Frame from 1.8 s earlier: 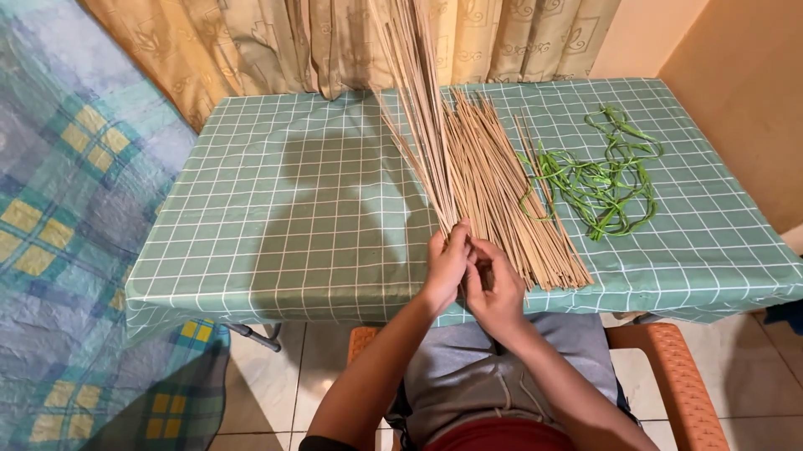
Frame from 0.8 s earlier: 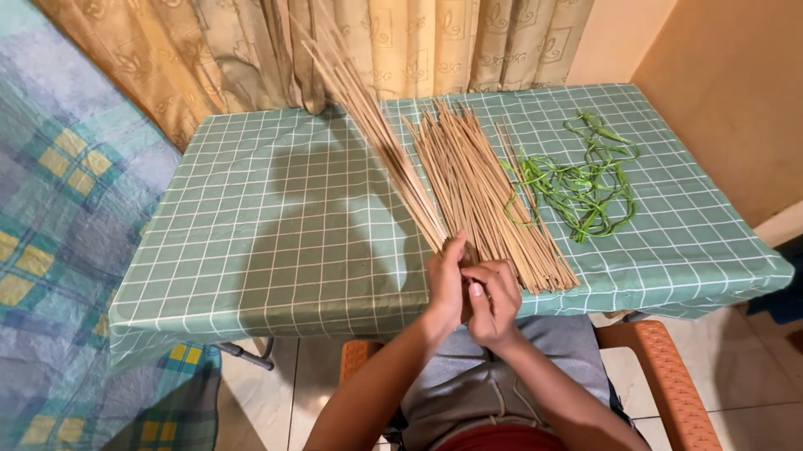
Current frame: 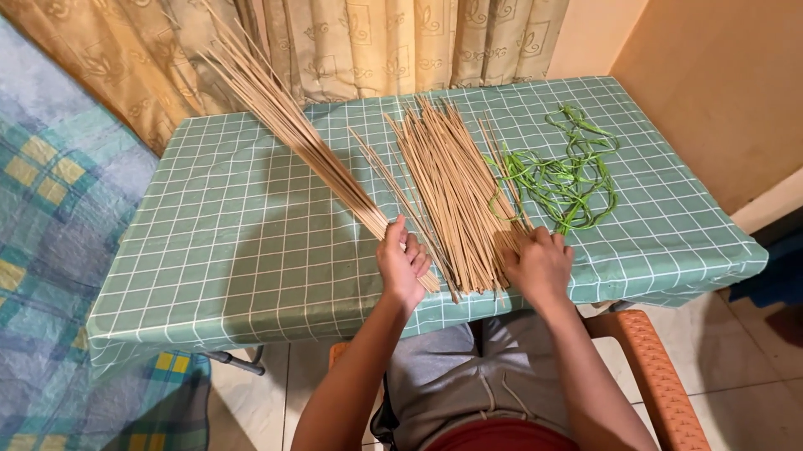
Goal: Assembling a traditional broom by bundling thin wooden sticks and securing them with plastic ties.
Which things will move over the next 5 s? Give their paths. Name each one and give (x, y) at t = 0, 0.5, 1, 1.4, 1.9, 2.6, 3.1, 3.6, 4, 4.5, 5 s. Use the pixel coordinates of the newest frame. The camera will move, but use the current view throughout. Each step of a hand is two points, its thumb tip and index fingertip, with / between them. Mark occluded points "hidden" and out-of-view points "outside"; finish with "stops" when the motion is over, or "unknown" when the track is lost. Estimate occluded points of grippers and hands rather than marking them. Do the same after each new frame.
thick bundle of wooden sticks: (315, 157) (318, 156) (356, 143) (350, 140) (336, 189) (308, 175) (301, 175) (330, 151) (305, 158) (346, 142) (340, 148)
green plastic tie: hidden hidden hidden hidden hidden hidden (515, 179) (431, 208) (429, 247) (430, 225) (456, 219)
left hand: (400, 218)/(403, 241) (399, 221)/(402, 241) (422, 214)/(422, 239) (422, 209)/(428, 242) (443, 243)/(440, 264) (409, 224)/(400, 253) (401, 227)/(395, 255) (399, 213)/(425, 229) (386, 209)/(399, 227) (417, 216)/(423, 249) (409, 211)/(433, 209)
right hand: (505, 252)/(515, 240) (531, 238)/(527, 214) (446, 277)/(441, 261) (436, 285)/(437, 283) (475, 281)/(450, 283) (468, 245)/(466, 241) (512, 222)/(512, 221) (442, 247)/(436, 242) (467, 294)/(473, 293) (430, 252)/(429, 249) (483, 214)/(479, 209)

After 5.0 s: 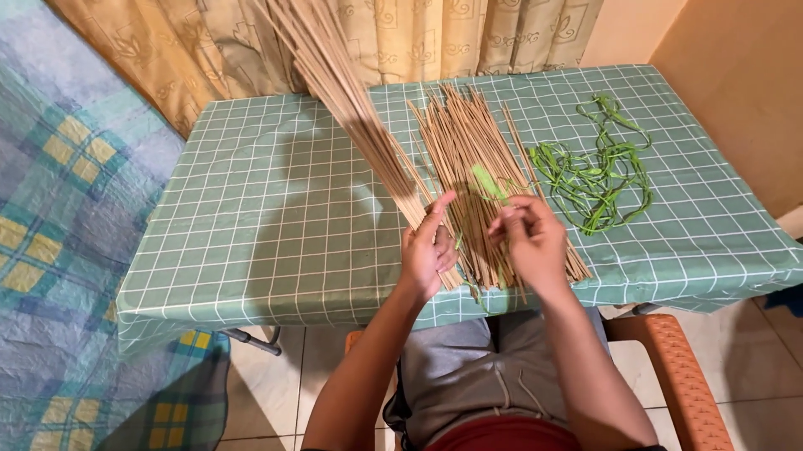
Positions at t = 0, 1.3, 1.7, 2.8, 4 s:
thick bundle of wooden sticks: (366, 135) (331, 238) (332, 236) (320, 208) (300, 235)
green plastic tie: (483, 213) (466, 248) (460, 241) (464, 241) (459, 229)
left hand: (435, 203)/(459, 202) (440, 211)/(459, 223) (437, 203)/(458, 218) (453, 225)/(461, 237) (433, 208)/(450, 225)
right hand: (511, 210)/(507, 204) (467, 243)/(468, 244) (466, 239)/(461, 249) (482, 223)/(470, 223) (485, 282)/(473, 275)

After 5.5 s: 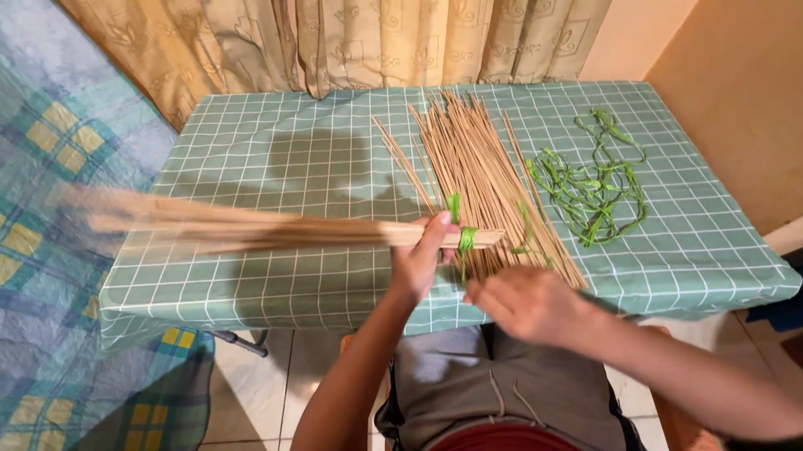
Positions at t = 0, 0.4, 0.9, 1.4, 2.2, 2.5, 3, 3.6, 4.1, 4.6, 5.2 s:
thick bundle of wooden sticks: (289, 231) (337, 231) (339, 225) (337, 221) (282, 221) (331, 216) (310, 222) (303, 206) (306, 211) (307, 211) (288, 235)
green plastic tie: (467, 238) (467, 241) (465, 248) (462, 249) (449, 237) (448, 242) (451, 229) (461, 229) (462, 223) (452, 224) (457, 230)
left hand: (444, 217)/(456, 232) (441, 216)/(454, 233) (442, 223)/(453, 239) (437, 226)/(447, 240) (428, 213)/(437, 230) (420, 211)/(432, 226) (437, 211)/(444, 221) (453, 231)/(449, 222) (451, 223)/(443, 219) (443, 221)/(438, 216) (449, 225)/(446, 217)
right hand: (477, 290)/(483, 291) (493, 244)/(483, 248) (497, 255)/(480, 249) (502, 256)/(471, 239) (474, 234)/(485, 251) (466, 271)/(454, 262) (458, 227)/(458, 228) (464, 227)/(487, 211) (465, 227)/(475, 229) (458, 232)/(475, 216) (470, 227)/(465, 222)

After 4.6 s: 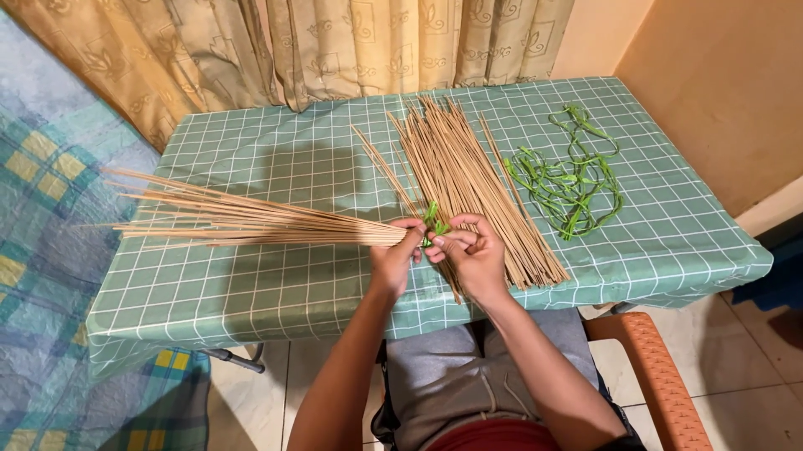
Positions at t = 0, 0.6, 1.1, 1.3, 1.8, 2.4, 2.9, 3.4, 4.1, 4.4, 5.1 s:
thick bundle of wooden sticks: (289, 224) (271, 249) (290, 239) (285, 239) (276, 238) (278, 238) (267, 227) (269, 211) (303, 218) (304, 205) (432, 147)
green plastic tie: (432, 228) (436, 234) (440, 236) (441, 238) (442, 241) (436, 244) (440, 242) (444, 252) (434, 248) (430, 253) hidden
left hand: (423, 226)/(419, 222) (429, 230)/(426, 222) (434, 236)/(430, 224) (434, 237)/(432, 228) (440, 242)/(436, 231) (429, 230)/(431, 227) (438, 235)/(434, 235) (449, 244)/(447, 248) (426, 226)/(416, 230) (423, 225)/(409, 231) (422, 228)/(429, 220)
right hand: (437, 236)/(452, 219) (448, 230)/(442, 226) (446, 231)/(444, 227) (445, 234)/(453, 225) (444, 235)/(452, 229) (447, 244)/(439, 235) (448, 239)/(450, 235) (452, 261)/(449, 252) (457, 252)/(459, 262) (451, 262)/(458, 271) (492, 241)/(484, 208)

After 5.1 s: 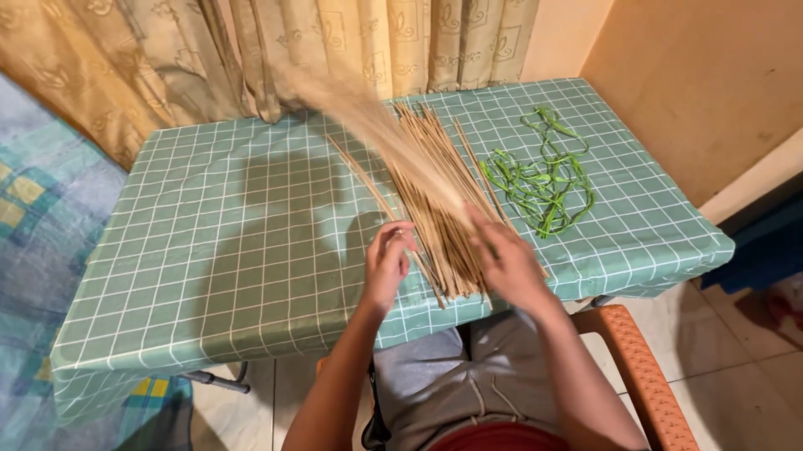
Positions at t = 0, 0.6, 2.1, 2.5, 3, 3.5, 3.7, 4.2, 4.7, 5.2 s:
thick bundle of wooden sticks: (408, 154) (521, 174) (521, 185) stops
thin bunch of wooden sticks: hidden hidden (328, 255) (324, 261) (328, 262) (323, 259) (320, 256) (320, 260) (307, 239) (395, 168)
left hand: (404, 235)/(410, 227) (398, 237)/(404, 241) (393, 226)/(414, 257) (362, 228)/(401, 251) (358, 228)/(398, 250) (375, 228)/(410, 223) (382, 231)/(420, 241) (368, 225)/(403, 250) (392, 223)/(415, 254) (415, 207)/(429, 214)
right hand: (473, 245)/(463, 212) (542, 239)/(545, 215) (459, 270)/(436, 257) (491, 249)/(482, 245) (497, 252)/(492, 233) (511, 238)/(501, 229) (475, 259)/(462, 259) (483, 240)/(483, 237) (445, 267)/(447, 264) (452, 241)/(457, 252)

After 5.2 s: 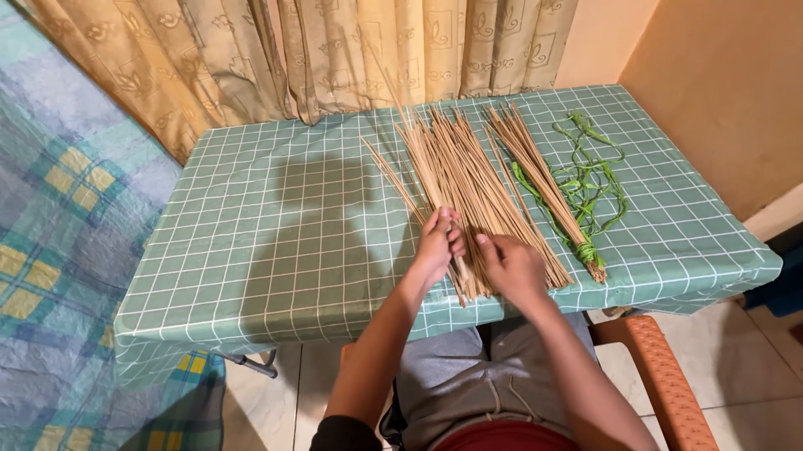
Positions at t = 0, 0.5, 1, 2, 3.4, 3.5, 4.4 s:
thin bunch of wooden sticks: (424, 169) (406, 171) (421, 172) (413, 167) (438, 174) (435, 168) (415, 167)
left hand: (442, 207)/(455, 215) (420, 210)/(446, 221) (436, 207)/(455, 216) (435, 215)/(447, 225) (462, 222)/(473, 243) (457, 214)/(465, 231) (428, 206)/(449, 218)
right hand: (477, 242)/(482, 252) (503, 236)/(499, 221) (480, 255)/(475, 231) (498, 255)/(502, 233) (476, 282)/(477, 258) (475, 277)/(472, 252) (485, 263)/(486, 240)

